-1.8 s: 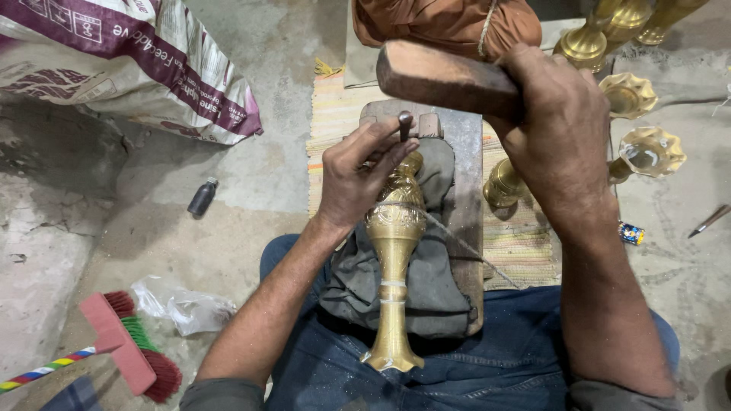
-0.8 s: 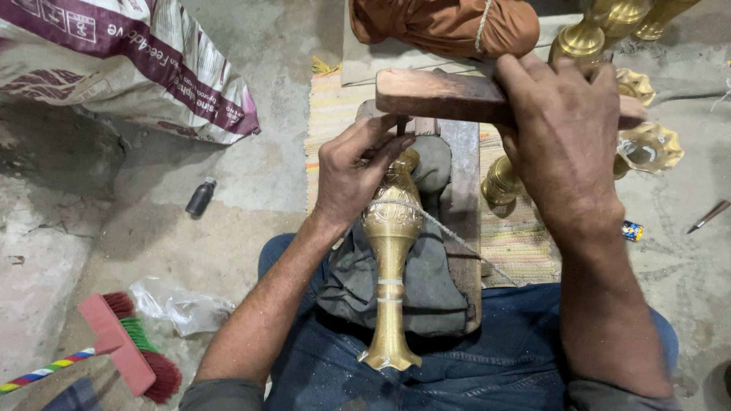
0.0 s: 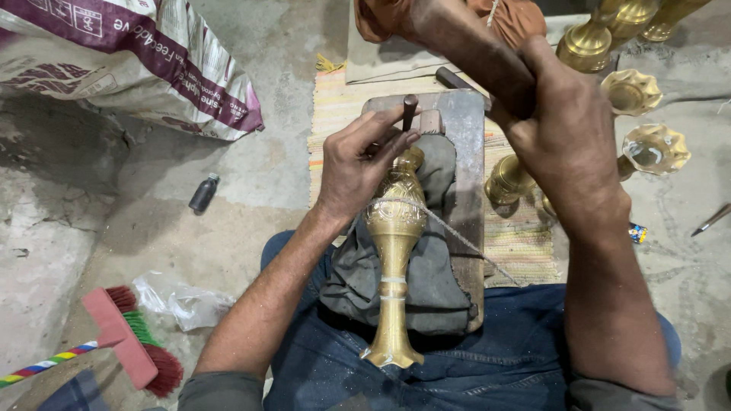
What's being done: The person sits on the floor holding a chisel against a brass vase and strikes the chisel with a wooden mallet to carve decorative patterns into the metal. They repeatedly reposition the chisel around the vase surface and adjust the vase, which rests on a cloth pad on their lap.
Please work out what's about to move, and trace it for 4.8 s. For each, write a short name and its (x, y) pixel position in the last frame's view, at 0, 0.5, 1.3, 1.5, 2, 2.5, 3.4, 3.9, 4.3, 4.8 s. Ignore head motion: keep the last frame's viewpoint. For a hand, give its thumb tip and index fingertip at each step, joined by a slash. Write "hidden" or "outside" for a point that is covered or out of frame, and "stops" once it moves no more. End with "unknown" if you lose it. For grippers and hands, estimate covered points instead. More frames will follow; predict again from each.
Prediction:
wooden block mallet: (489, 59) (482, 66) (485, 80) (480, 80) (498, 50) (478, 95) (475, 84) (468, 79) (463, 94) (417, 117)
dark metal chisel: (408, 118) (409, 118) (410, 117) (409, 118) (408, 116) (409, 120) (411, 115) (411, 117) (410, 121) (362, 115)
left hand: (411, 144)/(406, 108) (413, 141)/(407, 112) (414, 142)/(411, 112) (414, 141)/(409, 111) (411, 139)/(408, 109) (413, 140)/(409, 111) (412, 139)/(414, 113) (413, 142)/(419, 111) (413, 141)/(419, 114) (376, 130)/(374, 108)
right hand: (503, 101)/(520, 83) (503, 108)/(517, 84) (501, 102)/(519, 76) (498, 107)/(517, 78) (490, 87)/(519, 68) (502, 112)/(508, 77) (497, 110)/(507, 82) (493, 115)/(501, 86) (494, 112)/(501, 87) (412, 155)/(417, 157)

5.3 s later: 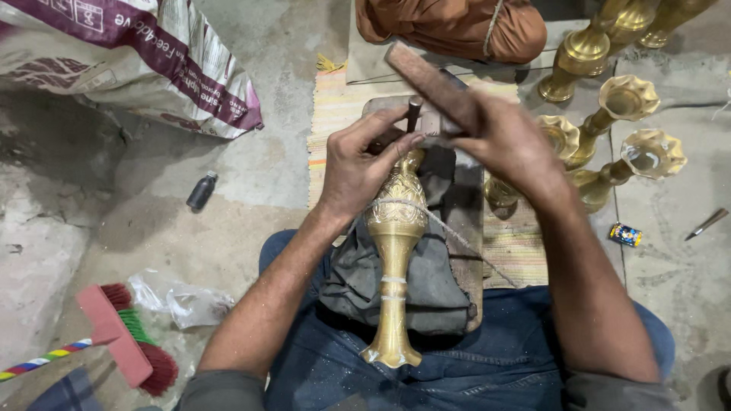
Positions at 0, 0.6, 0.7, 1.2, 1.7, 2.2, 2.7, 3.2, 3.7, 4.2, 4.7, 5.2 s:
wooden block mallet: (451, 100) (479, 84) (503, 57) (473, 93) (472, 78) (494, 56) (464, 90) (472, 75) (483, 61) (456, 92) (433, 120) (476, 90)
left hand: (416, 142)/(408, 112) (416, 143)/(413, 111) (416, 142)/(411, 109) (418, 142)/(416, 112) (418, 141)/(415, 109) (420, 141)/(416, 108) (418, 141)/(404, 134) (418, 142)/(414, 130) (416, 143)/(414, 126) (411, 145)/(413, 120) (407, 142)/(402, 114) (417, 147)/(412, 121)
right hand: (443, 143)/(458, 116) (514, 104)/(522, 79) (488, 97)/(512, 60) (502, 112)/(511, 86) (493, 109)/(504, 80) (481, 103)/(497, 75) (498, 112)/(501, 89) (499, 102)/(509, 75) (477, 111)/(492, 82) (484, 120)/(495, 95) (420, 155)/(419, 159) (494, 94)/(498, 75)

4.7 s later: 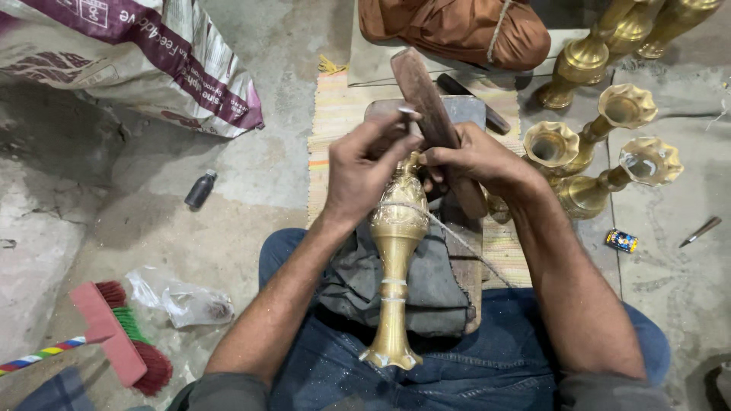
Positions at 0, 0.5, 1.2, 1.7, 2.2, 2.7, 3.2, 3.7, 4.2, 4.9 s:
wooden block mallet: (436, 123) (481, 95) (486, 88) (484, 88) (483, 96) (493, 80) (490, 81) (482, 101) (490, 87) (483, 83)
dark metal chisel: (409, 123) (420, 128) (422, 129) (423, 127) (422, 126) (425, 122) (424, 120) (424, 125) (424, 118) (426, 119)
left hand: (412, 144)/(407, 116) (421, 150)/(417, 123) (424, 150)/(423, 122) (421, 148)/(420, 118) (422, 147)/(423, 119) (424, 146)/(421, 116) (425, 147)/(424, 116) (424, 147)/(425, 119) (426, 144)/(421, 115) (427, 144)/(422, 112)
right hand: (424, 158)/(422, 161) (498, 99)/(503, 80) (511, 110)/(526, 82) (509, 109)/(524, 78) (507, 117)/(519, 86) (514, 118)/(527, 96) (509, 116)/(520, 94) (498, 114)/(521, 91) (514, 114)/(523, 79) (497, 118)/(515, 94)

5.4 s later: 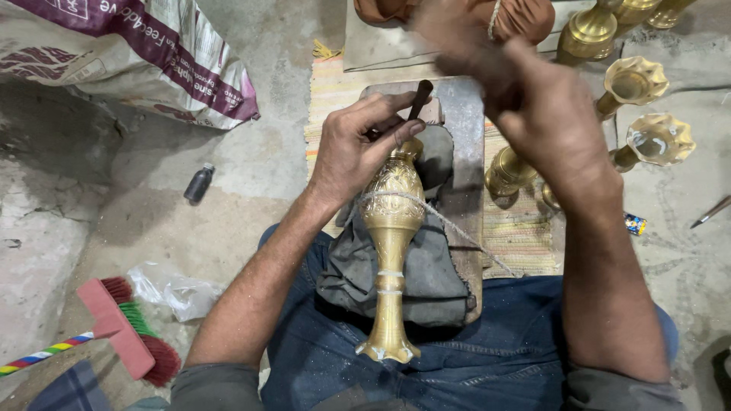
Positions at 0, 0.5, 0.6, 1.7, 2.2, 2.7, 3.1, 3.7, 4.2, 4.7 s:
wooden block mallet: (477, 55) (477, 62) (470, 78) (499, 32) (490, 45) (479, 74) (477, 75) (474, 75) (484, 44) (472, 72)
dark metal chisel: (418, 104) (417, 104) (416, 107) (403, 101) (404, 99) (403, 102) stops
left hand: (417, 131)/(415, 100) (416, 134)/(416, 98) (416, 134)/(413, 109) (406, 128)/(398, 94) (408, 130)/(403, 92) (406, 128)/(403, 93) (406, 130)/(404, 92) (404, 129)/(406, 93) stops
right hand: (491, 99)/(508, 77) (494, 97)/(508, 69) (491, 100)/(506, 74) (514, 80)/(522, 67) (494, 96)/(507, 64) (496, 101)/(513, 73) (495, 97)/(514, 72) (494, 100)/(511, 74) (491, 98)/(509, 77) (497, 96)/(509, 73)

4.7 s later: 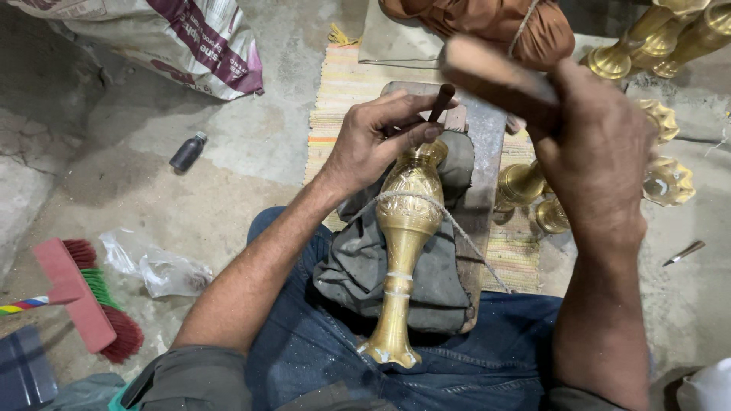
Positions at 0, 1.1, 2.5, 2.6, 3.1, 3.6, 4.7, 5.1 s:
wooden block mallet: (514, 87) (463, 120) (522, 80) (561, 65) (512, 87) (527, 71) (512, 89) (562, 70)
dark metal chisel: (440, 106) (442, 113) (456, 107) (456, 107) (455, 110) (449, 102) (455, 115) (458, 111)
left hand: (435, 135)/(446, 98) (446, 134)/(444, 103) (451, 133)/(453, 109) (451, 134)/(454, 104) (452, 137)/(445, 123) (446, 128)/(447, 101) (448, 136)/(447, 118) (449, 136)/(455, 104)
right hand: (534, 115)/(552, 94) (442, 150)/(438, 154) (548, 107)/(559, 79) (537, 108)/(559, 56) (542, 109)/(555, 89) (548, 104)/(568, 79) (541, 105)/(556, 81) (535, 96)/(551, 66)

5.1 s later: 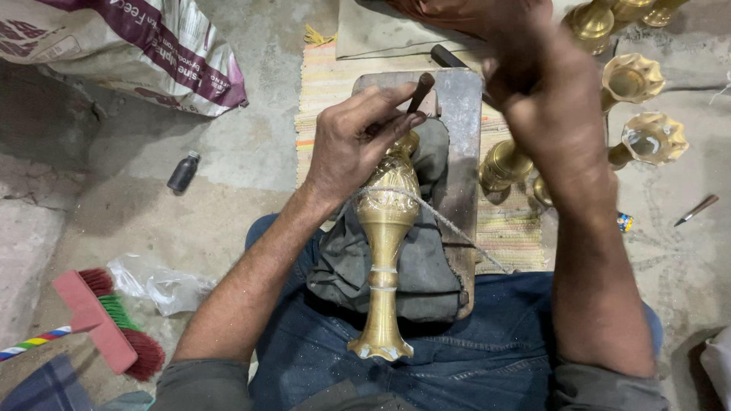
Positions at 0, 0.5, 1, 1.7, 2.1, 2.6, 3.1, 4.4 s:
wooden block mallet: (514, 40) (471, 63) (487, 42) (433, 103) (448, 69) (490, 67) (474, 65) (463, 63)
dark metal chisel: (418, 97) (418, 97) (417, 98) (398, 98) (412, 98) (414, 98) (414, 99) (418, 93)
left hand: (413, 124)/(414, 90) (417, 123)/(408, 110) (410, 125)/(415, 91) (403, 121)/(398, 89) (414, 126)/(409, 93) (416, 122)/(411, 92) (414, 125)/(411, 93) (414, 123)/(394, 119)
right hand: (491, 71)/(503, 37) (505, 74)/(514, 55) (483, 79)/(499, 51) (416, 140)/(415, 141) (460, 109)/(470, 78) (513, 72)/(533, 45) (508, 75)/(517, 59) (482, 90)/(501, 55)

